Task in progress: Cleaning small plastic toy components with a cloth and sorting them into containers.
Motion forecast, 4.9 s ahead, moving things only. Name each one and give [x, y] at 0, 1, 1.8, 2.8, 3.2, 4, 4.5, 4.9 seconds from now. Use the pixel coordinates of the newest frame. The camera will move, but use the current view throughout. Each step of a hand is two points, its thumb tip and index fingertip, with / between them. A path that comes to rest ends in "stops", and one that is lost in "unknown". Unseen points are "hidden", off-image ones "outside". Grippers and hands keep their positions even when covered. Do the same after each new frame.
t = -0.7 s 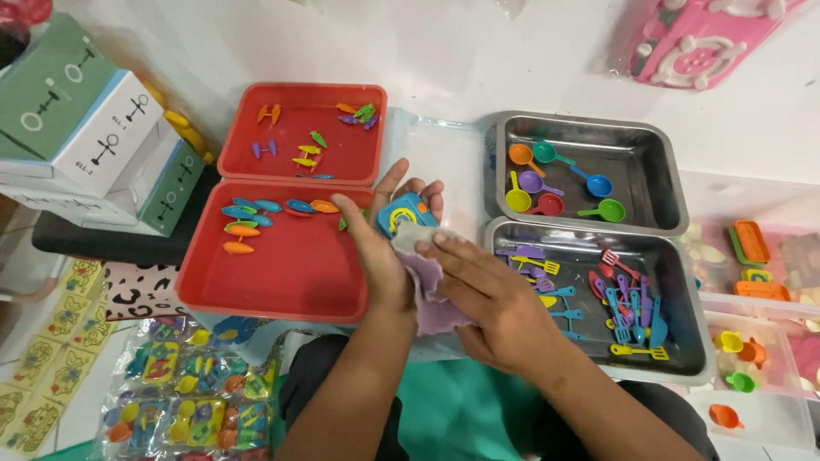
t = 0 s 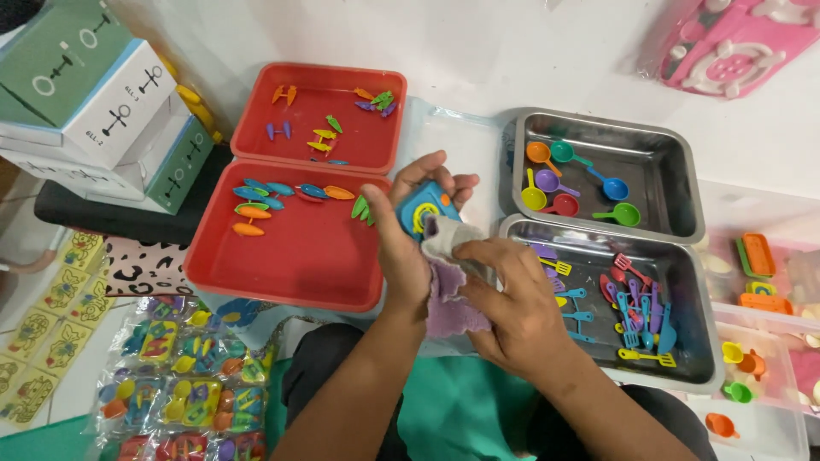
blue toy stove: [429, 218] [461, 221] [455, 223] [458, 227] [414, 220] [487, 209] [467, 199] [485, 199]
purple and grey cloth: [452, 275] [470, 272] [477, 271] [480, 252] [448, 271] [533, 214] [562, 219] [502, 252]
left hand: [356, 191]/[440, 154] [404, 193]/[500, 167] [408, 194]/[474, 157] [449, 187]/[479, 187] [358, 172]/[405, 175] [479, 205]/[461, 150] [437, 183]/[475, 159] [471, 195]/[498, 172]
right hand: [457, 292]/[450, 282] [470, 282]/[456, 255] [480, 273]/[466, 245] [500, 265]/[477, 232] [458, 290]/[440, 262] [533, 240]/[525, 204] [551, 206]/[558, 199] [494, 256]/[489, 229]

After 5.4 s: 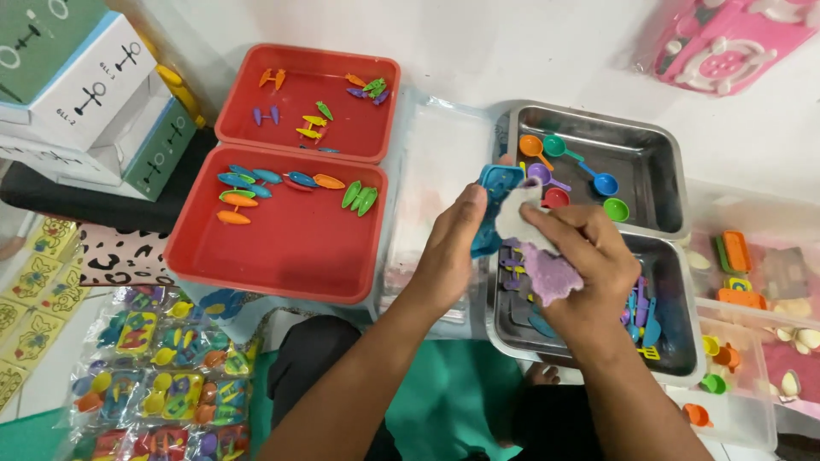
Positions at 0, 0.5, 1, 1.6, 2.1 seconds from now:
blue toy stove: [497, 205] [504, 204] [512, 214] [512, 214] [519, 209]
purple and grey cloth: [537, 243] [508, 271] [531, 248] stops
left hand: [484, 190]/[524, 184] [480, 188]/[505, 220] [476, 208]/[529, 222] [491, 211]/[531, 188] [506, 215]/[527, 165]
right hand: [517, 241]/[518, 216] [491, 249]/[487, 235] [515, 229]/[510, 214] [518, 228]/[514, 209] [523, 241]/[516, 226]

